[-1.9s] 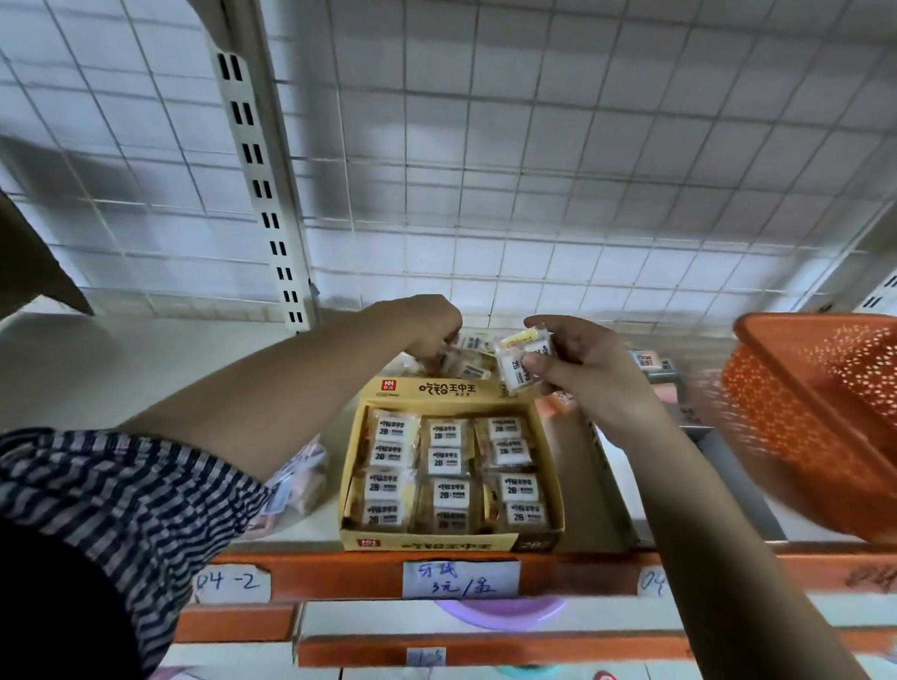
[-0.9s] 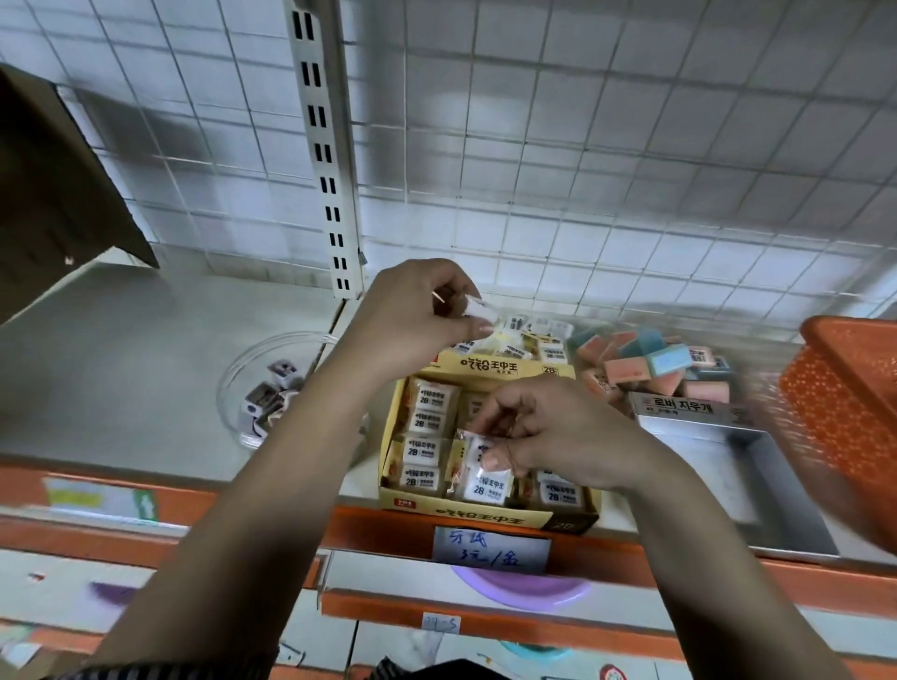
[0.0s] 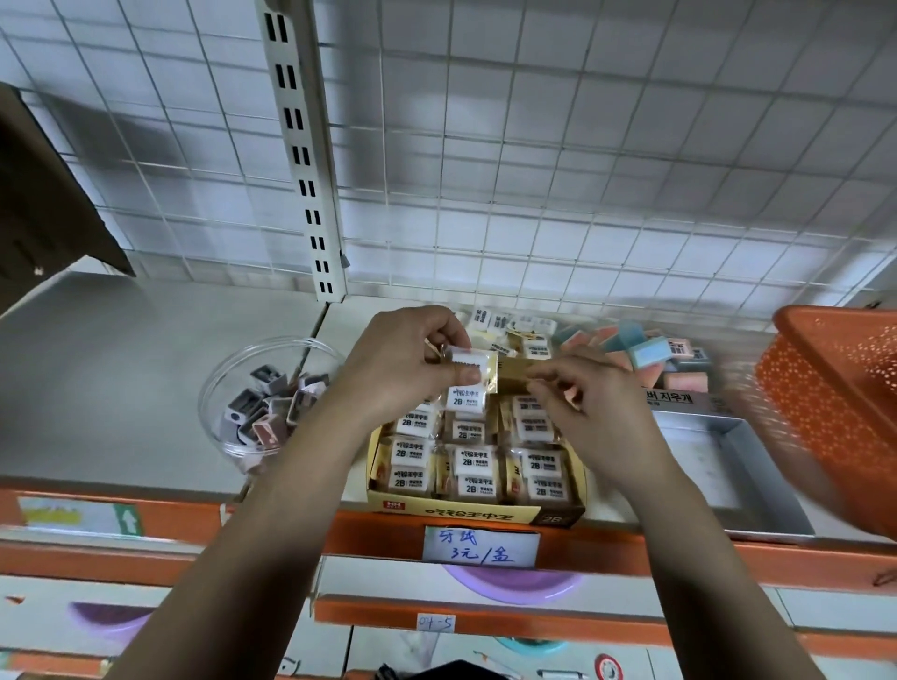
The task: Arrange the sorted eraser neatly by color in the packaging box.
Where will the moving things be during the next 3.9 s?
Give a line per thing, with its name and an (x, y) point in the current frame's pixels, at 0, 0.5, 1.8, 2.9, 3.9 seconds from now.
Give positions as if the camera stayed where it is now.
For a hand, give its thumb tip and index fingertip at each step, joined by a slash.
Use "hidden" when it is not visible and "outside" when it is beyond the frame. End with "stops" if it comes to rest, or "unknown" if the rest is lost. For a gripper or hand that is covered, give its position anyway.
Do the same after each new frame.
wrapped white 2B eraser pack: (469, 380) (476, 411) stops
wrapped white 2B eraser pack: hidden hidden (443, 314) (605, 351) (414, 402)
wrapped white 2B eraser pack: hidden hidden hidden (514, 325) (381, 299)
left hand: (481, 377)/(469, 348) (492, 407)/(483, 380) (405, 306)/(399, 303) (499, 334)/(508, 309) (390, 315)/(374, 290)
right hand: (533, 388)/(528, 378) (562, 394)/(552, 376) (433, 330)/(439, 301) (596, 353)/(599, 343) (408, 394)/(409, 374)

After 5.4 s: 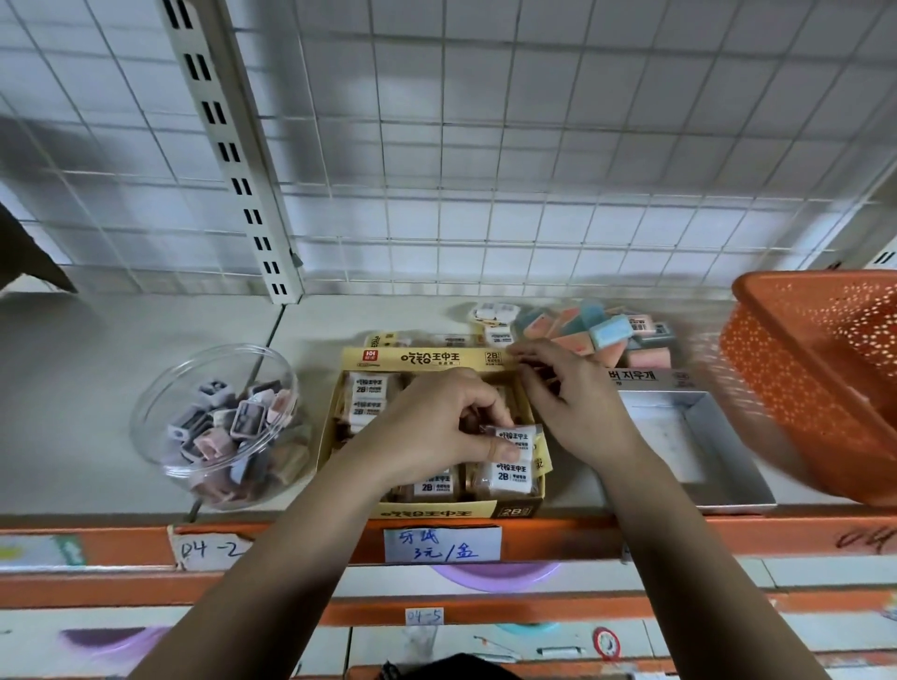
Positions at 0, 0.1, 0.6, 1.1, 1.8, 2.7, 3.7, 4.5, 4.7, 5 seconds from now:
wrapped white 2B eraser pack: (495, 313) (495, 313) (495, 313) (499, 308) (506, 302) (494, 334) (432, 444) (432, 467) stops
wrapped white 2B eraser pack: (388, 339) (388, 339) (388, 339) (388, 339) (381, 339) (374, 322) (383, 328) (405, 334) (465, 357) (496, 388)
left hand: (525, 455)/(516, 429) (526, 458)/(516, 426) (516, 435)/(509, 412) (374, 295)/(376, 285) (408, 341)/(408, 335) (393, 320)/(395, 307) (389, 326)/(383, 299) (412, 334)/(411, 302) (470, 355)/(466, 333) (506, 383)/(507, 359)
right hand: (522, 367)/(508, 347) (525, 367)/(509, 347) (511, 330)/(500, 322) (483, 308)/(480, 292) (489, 321)/(494, 278) (484, 334)/(493, 313) (432, 433)/(432, 411) (465, 378)/(457, 371) (526, 351)/(512, 341) (534, 364)/(515, 349)

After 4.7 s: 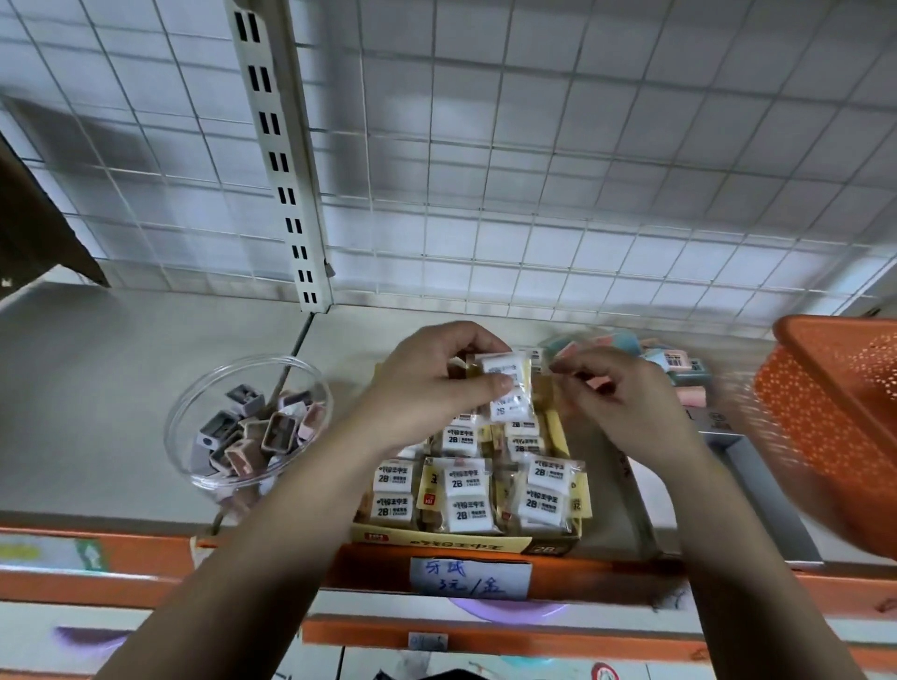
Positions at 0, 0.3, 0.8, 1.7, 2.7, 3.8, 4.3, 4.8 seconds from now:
wrapped white 2B eraser pack: (506, 386) (533, 418) (541, 435) hidden (530, 433) stops
wrapped white 2B eraser pack: (530, 359) (530, 359) (530, 359) (530, 359) (530, 359) (588, 360) (590, 356) (488, 406)
wrapped white 2B eraser pack: (483, 363) (483, 363) (483, 363) (483, 363) (483, 363) (483, 356) (482, 346) (426, 320)
left hand: (512, 384)/(509, 361) (544, 414)/(546, 390) (555, 430)/(535, 403) (587, 526)/(580, 475) (453, 346)/(467, 342) (503, 361)/(507, 354) (499, 359)/(492, 340) (454, 318)/(437, 312)
right hand: (562, 380)/(549, 369) (568, 394)/(550, 377) (561, 392)/(548, 381) (562, 389)/(547, 381) (522, 351)/(513, 336) (577, 352)/(576, 335) (583, 346)/(583, 332) (494, 404)/(489, 367)

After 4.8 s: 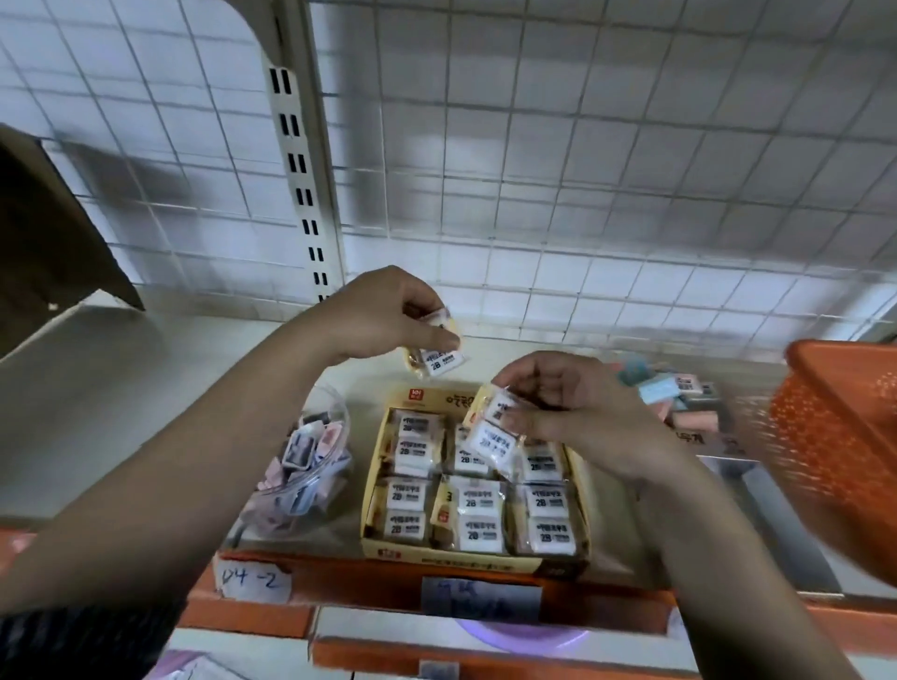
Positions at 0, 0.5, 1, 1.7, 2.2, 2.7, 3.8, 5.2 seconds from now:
wrapped white 2B eraser pack: (495, 428) (398, 505) stops
wrapped white 2B eraser pack: (436, 345) (374, 371) (426, 376) (472, 455) stops
light blue eraser: (659, 388) (659, 388) (659, 388) (659, 388) (659, 388) hidden (730, 456) (659, 478)
left hand: (463, 343)/(447, 337) (396, 348)/(382, 368) (440, 372)/(441, 371) (483, 459)/(488, 431) (500, 395)/(504, 397) (586, 371)/(581, 379) (628, 416)/(627, 405) (639, 444)/(624, 428)
right hand: (501, 426)/(496, 390) (389, 498)/(386, 471) (431, 466)/(420, 443) (554, 439)/(545, 432) (598, 428)/(589, 424) (668, 380)/(656, 361) (725, 466)/(720, 426) (670, 493)/(656, 460)

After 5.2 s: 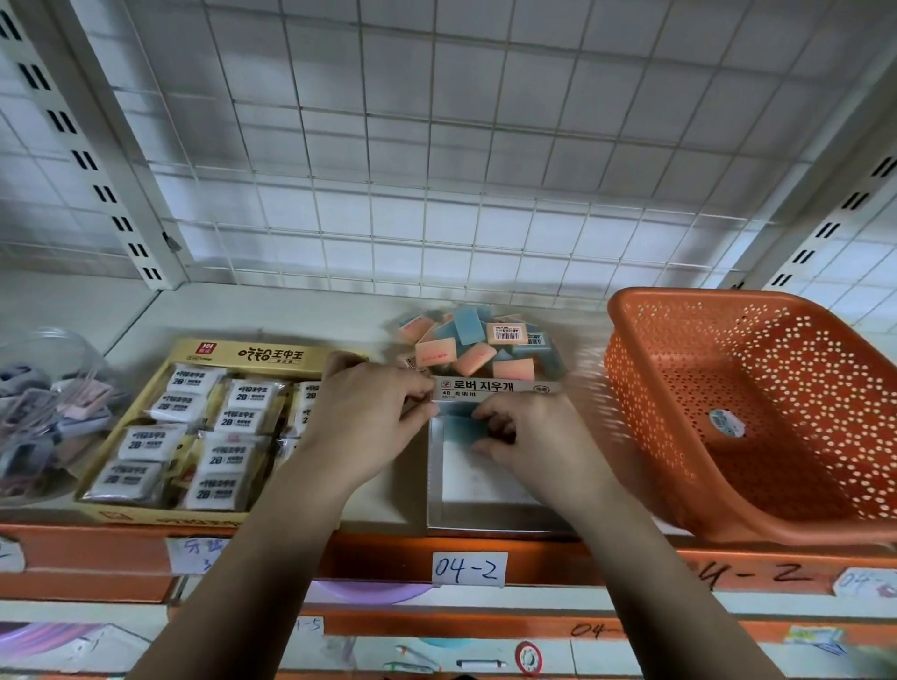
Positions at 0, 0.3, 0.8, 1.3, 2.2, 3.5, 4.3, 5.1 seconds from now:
light blue eraser: (464, 428) (451, 427) (439, 423) (426, 437) stops
orange eraser: (513, 369) (513, 369) (513, 369) (517, 362) (523, 349) (463, 484) (447, 511) (432, 507)
orange eraser: (436, 352) (436, 352) (436, 352) (436, 352) (440, 350) (407, 370) (416, 370) (468, 478)
left hand: (441, 393)/(437, 378) (431, 389)/(431, 386) (434, 394)/(434, 395) (437, 390)/(438, 394) (442, 346)/(447, 329) (420, 374)/(416, 361) (406, 365)/(419, 341) (481, 471)/(490, 455)
right hand: (474, 442)/(467, 411) (468, 446)/(460, 419) (471, 449)/(460, 437) (467, 386)/(460, 384) (516, 358)/(524, 349) (459, 497)/(452, 474) (447, 504)/(441, 500) (557, 425)/(545, 408)

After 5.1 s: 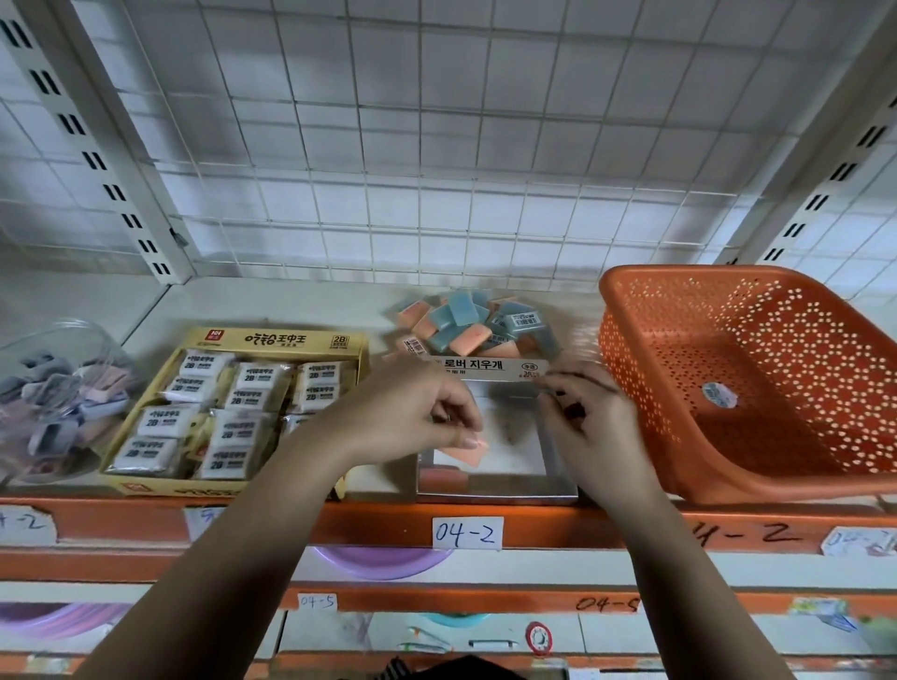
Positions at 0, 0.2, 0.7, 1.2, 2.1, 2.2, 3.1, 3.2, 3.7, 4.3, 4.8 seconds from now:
orange eraser: (464, 449) (448, 458) (441, 457) (426, 457) stops
orange eraser: (469, 339) (469, 339) (469, 339) (469, 339) (479, 335) (488, 331) (457, 409) (448, 414) (426, 430) stops
light blue eraser: (446, 336) (446, 336) (446, 336) (446, 336) (444, 333) (443, 333) (409, 335) (406, 338) (400, 339) (401, 339) (439, 364)
left hand: (477, 442)/(485, 427) (465, 450)/(473, 439) (453, 447)/(460, 441) (441, 449)/(446, 440) (433, 305)/(438, 298) (446, 307)/(462, 290) (413, 336)/(417, 321) (411, 341)/(412, 329) (402, 341)/(404, 328) (405, 343)/(404, 332) (436, 363)/(447, 345)
right hand: (550, 399)/(538, 383) (556, 403)/(538, 384) (556, 409)/(537, 384) (539, 411)/(521, 384) (476, 316)/(483, 302) (493, 313)/(489, 306) (455, 420)/(447, 396) (446, 427)/(440, 403) (433, 421)/(421, 413) (424, 434)/(428, 426) (522, 392)/(518, 385)

